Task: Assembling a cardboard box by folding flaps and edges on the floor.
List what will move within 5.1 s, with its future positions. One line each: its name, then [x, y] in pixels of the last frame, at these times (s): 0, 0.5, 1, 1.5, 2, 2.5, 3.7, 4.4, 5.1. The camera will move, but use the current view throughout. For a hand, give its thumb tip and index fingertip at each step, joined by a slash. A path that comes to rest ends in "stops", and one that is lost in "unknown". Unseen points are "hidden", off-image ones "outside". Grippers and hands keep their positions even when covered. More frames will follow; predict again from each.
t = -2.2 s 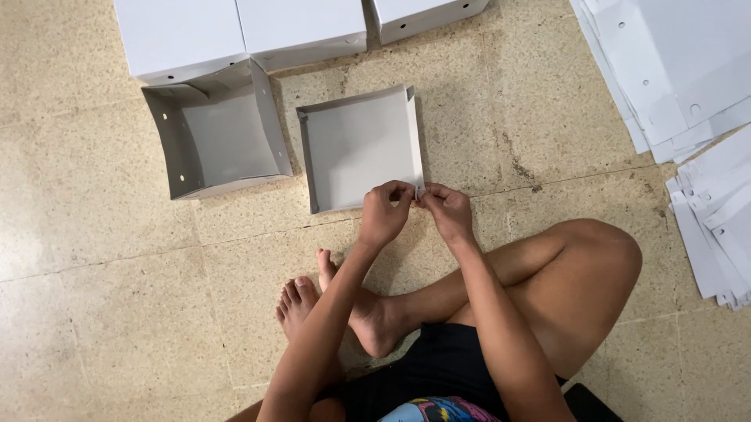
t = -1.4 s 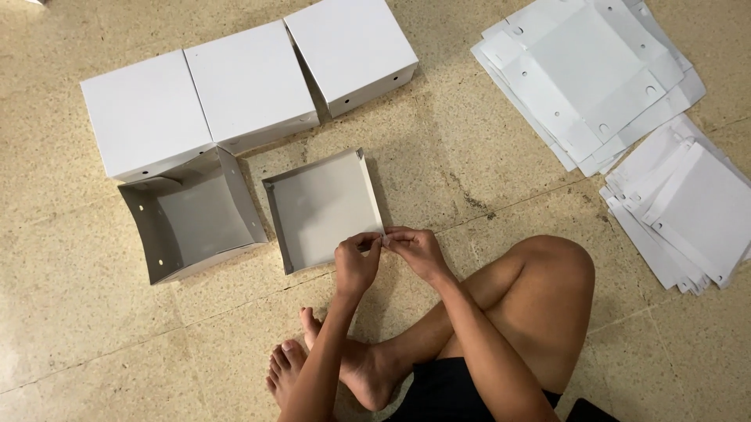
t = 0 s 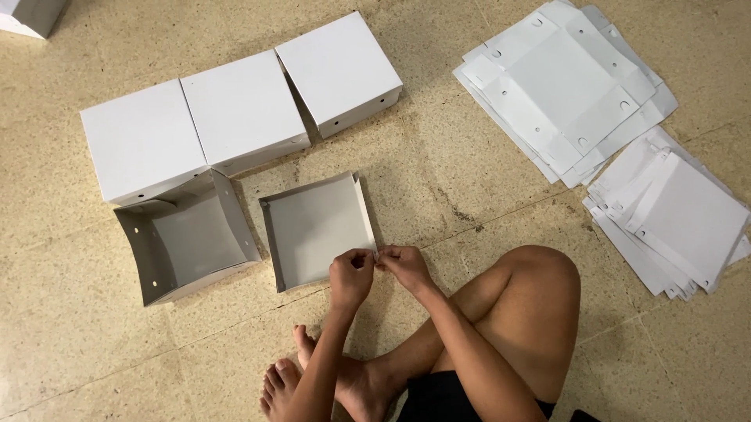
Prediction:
shallow cardboard box lid: [318, 232] [310, 232] [308, 236] [322, 232] [339, 219] [352, 210] [349, 213] [347, 214] [343, 231]
left hand: [368, 259]/[372, 257] [361, 258]/[365, 253] [362, 256]/[361, 247] [367, 265]/[373, 253] [364, 269]/[373, 255] [366, 271]/[369, 257] [347, 278]/[355, 282] [341, 277]/[349, 283] [400, 255]/[405, 247]
right hand: [377, 256]/[375, 259] [375, 258]/[371, 253] [372, 263]/[370, 254] [380, 249]/[375, 243] [378, 255]/[377, 254] [375, 259]/[380, 257] [402, 249]/[423, 218] [411, 247]/[411, 217] [411, 245]/[407, 231]

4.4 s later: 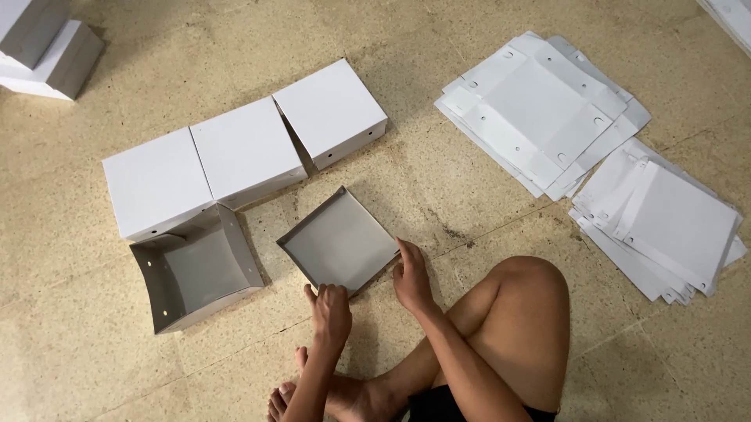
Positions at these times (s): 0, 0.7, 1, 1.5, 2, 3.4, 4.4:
shallow cardboard box lid: [338, 243] [335, 259] [327, 274] stops
left hand: [336, 303]/[344, 309] [390, 277]/[394, 269] [387, 264]/[388, 263] [383, 252]/[388, 256] [388, 257]/[388, 252] [384, 248]/[386, 250] [385, 247]/[385, 247]
right hand: [401, 270]/[398, 241] [398, 266]/[394, 254] [392, 255]/[388, 249] [393, 259]/[394, 260] [392, 255]/[397, 261] [391, 247]/[390, 249] [391, 250]/[394, 257]

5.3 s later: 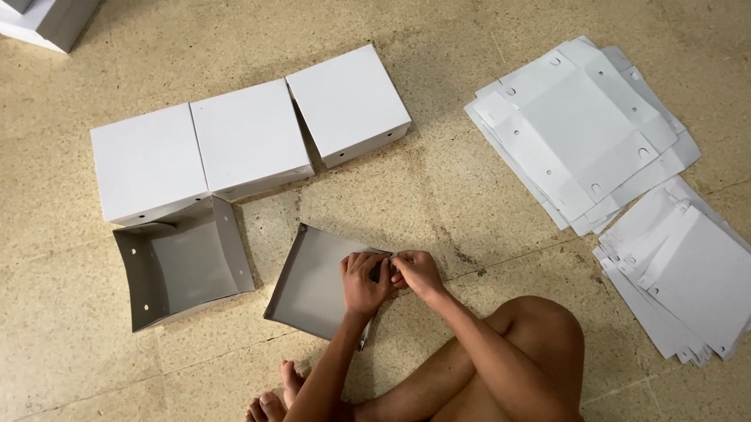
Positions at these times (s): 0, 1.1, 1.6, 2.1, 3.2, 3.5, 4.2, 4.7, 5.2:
shallow cardboard box lid: [327, 285] [325, 285] [327, 287] [327, 289] [325, 301] [327, 302] [328, 305] stops
left hand: [386, 258]/[388, 258] [385, 259]/[386, 256] [382, 256]/[385, 253] [379, 253]/[381, 253] [373, 261]/[378, 261] [376, 264]/[381, 263] [377, 265]/[376, 268] [375, 267]/[375, 269] [375, 269]/[378, 283]
right hand: [395, 260]/[394, 266] [394, 261]/[394, 262] [392, 258]/[389, 262] [390, 254]/[386, 257] [384, 262]/[382, 263] [383, 262]/[387, 263] [383, 264]/[382, 264] [384, 263]/[384, 261] [387, 265]/[379, 253]

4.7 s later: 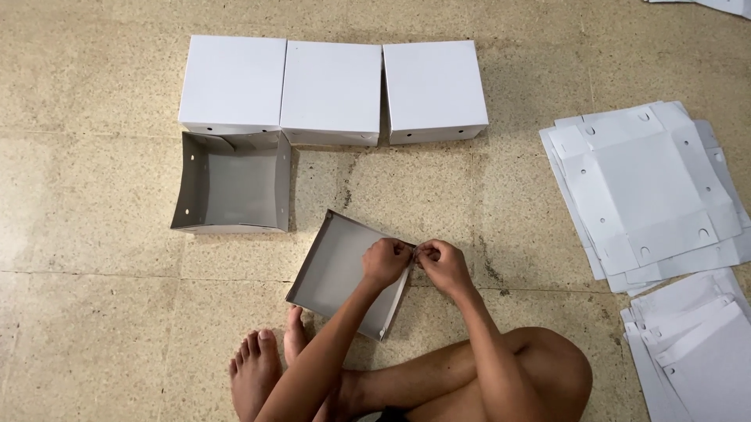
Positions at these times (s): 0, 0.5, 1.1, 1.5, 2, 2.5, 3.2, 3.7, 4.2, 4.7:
shallow cardboard box lid: [351, 274] [351, 276] [351, 265] [356, 256] [363, 223] [378, 205] stops
left hand: [407, 253]/[405, 256] [407, 255]/[406, 270] [414, 264]/[414, 263] [415, 264]/[419, 259] [413, 257]/[419, 253] [349, 264]/[348, 255] [336, 255]/[346, 256] [336, 257]/[347, 254] [341, 248]/[332, 250] [346, 250]/[336, 232]
right hand: [419, 252]/[419, 250] [423, 254]/[418, 240] [422, 260]/[419, 246] [427, 258]/[425, 248] [425, 257]/[423, 247] [427, 252]/[428, 249] [421, 251]/[426, 252] [419, 252]/[422, 252] [415, 255]/[421, 255] [413, 252]/[424, 229]

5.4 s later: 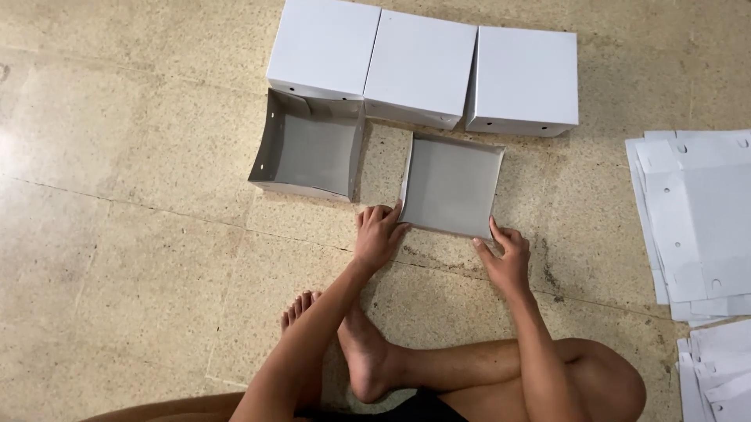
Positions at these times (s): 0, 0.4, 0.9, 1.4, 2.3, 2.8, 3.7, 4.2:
shallow cardboard box lid: [451, 186] [452, 185] [452, 184] [453, 185] [456, 182] [456, 187] [455, 203] [455, 205]
left hand: [411, 227]/[402, 204] [410, 227]/[403, 205] [409, 223]/[401, 202] [409, 227]/[406, 208] [404, 222]/[394, 211] [441, 257]/[441, 240] [406, 240]/[401, 228] [404, 238]/[403, 227]
right hand: [475, 243]/[489, 220] [474, 243]/[488, 217] [475, 239]/[484, 219] [476, 241]/[489, 219] [484, 239]/[488, 218] [491, 234]/[492, 220] [500, 245]/[505, 246] [501, 249]/[505, 247]

